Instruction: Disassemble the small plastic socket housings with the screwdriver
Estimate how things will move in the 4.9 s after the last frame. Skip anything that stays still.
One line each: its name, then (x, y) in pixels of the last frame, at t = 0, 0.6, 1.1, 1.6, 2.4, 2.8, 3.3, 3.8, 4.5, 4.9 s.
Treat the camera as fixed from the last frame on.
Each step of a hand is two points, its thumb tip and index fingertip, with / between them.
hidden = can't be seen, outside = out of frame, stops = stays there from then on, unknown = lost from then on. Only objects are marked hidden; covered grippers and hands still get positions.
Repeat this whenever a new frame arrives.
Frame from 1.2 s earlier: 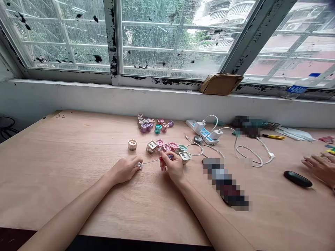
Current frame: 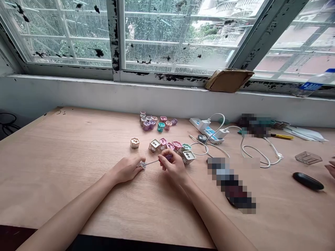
purple-handled screwdriver: (163, 159) (163, 161) (164, 161) (166, 161) (166, 161) (165, 161) (166, 162) (166, 161) (164, 160) (178, 155)
right hand: (158, 155)/(161, 158) (158, 161)/(162, 163) (160, 160)/(162, 161) (161, 159)/(165, 162) (163, 159)/(165, 162) (160, 158)/(165, 163) (160, 160)/(165, 164) (161, 160)/(164, 162) (157, 158)/(161, 162) (176, 149)/(173, 156)

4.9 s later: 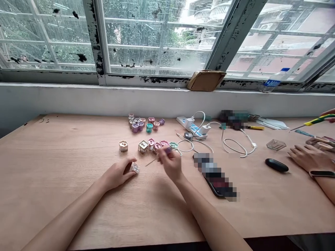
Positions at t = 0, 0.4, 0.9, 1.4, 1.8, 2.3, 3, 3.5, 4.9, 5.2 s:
purple-handled screwdriver: (162, 154) (148, 176) (124, 197) (125, 195) (130, 183) (141, 169) (143, 170) (142, 169) (161, 156) (148, 173)
orange-topped clear socket housing: (135, 167) (142, 154) (165, 156) stops
orange-topped clear socket housing: (123, 146) (123, 146) (123, 146) (123, 146) (123, 146) (129, 157) (133, 161) (124, 159) (122, 156) (123, 156)
clear plastic cover: hidden hidden hidden hidden hidden hidden (136, 163) (136, 163) (152, 157) (152, 157)
left hand: (134, 172)/(136, 160) (146, 157)/(143, 151) (170, 155)/(167, 147) (172, 153)/(168, 143) (131, 144)/(127, 132) (135, 159)/(130, 154) (130, 163)/(131, 157) (123, 156)/(125, 151) (128, 161)/(127, 151) (128, 161)/(128, 151)
right hand: (160, 148)/(159, 156) (140, 174)/(148, 178) (121, 198)/(131, 193) (124, 198)/(131, 192) (131, 184)/(134, 184) (134, 167)/(137, 158) (135, 167)/(136, 158) (137, 168)/(137, 159) (154, 155)/(154, 149) (142, 169)/(140, 168)

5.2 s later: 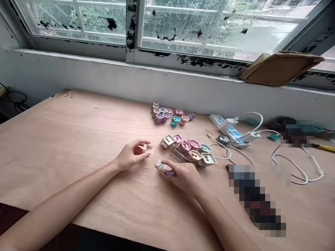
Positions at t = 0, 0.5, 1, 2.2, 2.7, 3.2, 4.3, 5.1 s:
purple-handled screwdriver: (171, 173) (171, 173) (174, 177) (179, 179) (173, 176) (171, 173) (176, 174) (177, 173)
orange-topped clear socket housing: (145, 148) (147, 150) (146, 150) (146, 151) (152, 164) stops
small clear plastic insert: (160, 166) (160, 167) (163, 174) (163, 177) (161, 168) (162, 167) (161, 164) (159, 164)
left hand: (150, 155)/(151, 144) (150, 156)/(152, 146) (150, 157)/(152, 147) (150, 158)/(153, 149) (155, 171)/(159, 162) (157, 171)/(161, 160) stops
right hand: (164, 167)/(162, 165) (163, 169)/(162, 169) (168, 175)/(175, 183) (168, 179)/(163, 176) (169, 175)/(161, 166) (162, 169)/(163, 166) (164, 169)/(163, 160) (162, 169)/(159, 160)

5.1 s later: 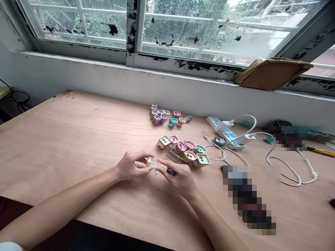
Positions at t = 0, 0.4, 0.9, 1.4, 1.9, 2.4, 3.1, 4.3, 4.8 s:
purple-handled screwdriver: (171, 172) (173, 174) (169, 180) (169, 180) (186, 163) (180, 161) (179, 160) (178, 162) (178, 165)
orange-topped clear socket housing: (150, 162) (150, 161) (149, 163) (148, 162) (145, 154) (146, 153) (147, 155) (148, 158) (150, 159)
small clear plastic insert: (154, 162) (154, 161) (152, 163) (152, 163) (149, 154) (149, 154) (150, 156) (152, 159) (153, 161)
left hand: (152, 168)/(155, 158) (151, 167)/(154, 156) (151, 167)/(154, 160) (151, 169)/(154, 160) (146, 160)/(150, 149) (144, 159)/(151, 149) (146, 161)/(151, 151) (152, 164)/(151, 154) (153, 164)/(152, 155)
right hand: (158, 167)/(155, 159) (158, 167)/(157, 156) (159, 168)/(153, 163) (158, 168)/(153, 160) (181, 158)/(176, 163) (174, 156)/(175, 161) (174, 156)/(175, 160) (172, 156)/(175, 163) (172, 157)/(176, 167)

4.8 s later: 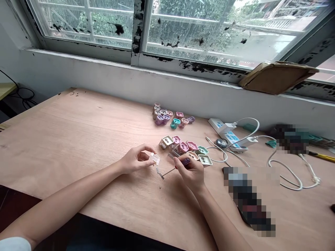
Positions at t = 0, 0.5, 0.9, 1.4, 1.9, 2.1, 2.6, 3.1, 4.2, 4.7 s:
purple-handled screwdriver: (180, 165) (181, 164) (187, 161) (194, 160) (187, 161) (186, 161) (185, 162) (186, 163) (184, 166) (182, 164)
orange-topped clear socket housing: (153, 158) (153, 158) (153, 158) (154, 161) (156, 166) stops
small clear plastic insert: (156, 160) (156, 159) (156, 159) (157, 163) (160, 169) (159, 170) (158, 168) stops
left hand: (156, 163)/(155, 154) (156, 164)/(154, 154) (154, 165)/(153, 154) (155, 169)/(156, 157) (157, 175)/(160, 163) (157, 175)/(159, 163) (156, 173)/(158, 161) (154, 171)/(157, 169) (153, 171)/(157, 171) (153, 172)/(160, 167)
right hand: (174, 156)/(178, 166) (175, 155)/(178, 165) (183, 153)/(185, 163) (194, 151)/(193, 158) (191, 153)/(189, 158) (188, 153)/(187, 159) (186, 154)/(185, 160) (186, 155)/(184, 161) (181, 159)/(179, 166) (180, 156)/(179, 163)

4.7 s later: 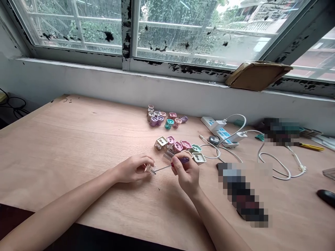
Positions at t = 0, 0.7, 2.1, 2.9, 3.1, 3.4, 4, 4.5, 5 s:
purple-handled screwdriver: (176, 163) (177, 166) (174, 169) (176, 160) (176, 160) (175, 159) (176, 160) stops
left hand: (149, 174)/(155, 169) (149, 173)/(151, 172) (145, 167)/(149, 166) (148, 171)/(151, 171) stops
right hand: (173, 156)/(173, 162) (174, 161)/(174, 167) (167, 164)/(171, 171) (173, 151)/(176, 160) (173, 151)/(176, 160) (173, 151)/(176, 160) (173, 152)/(176, 161) (173, 154)/(175, 161) (173, 155)/(175, 163)

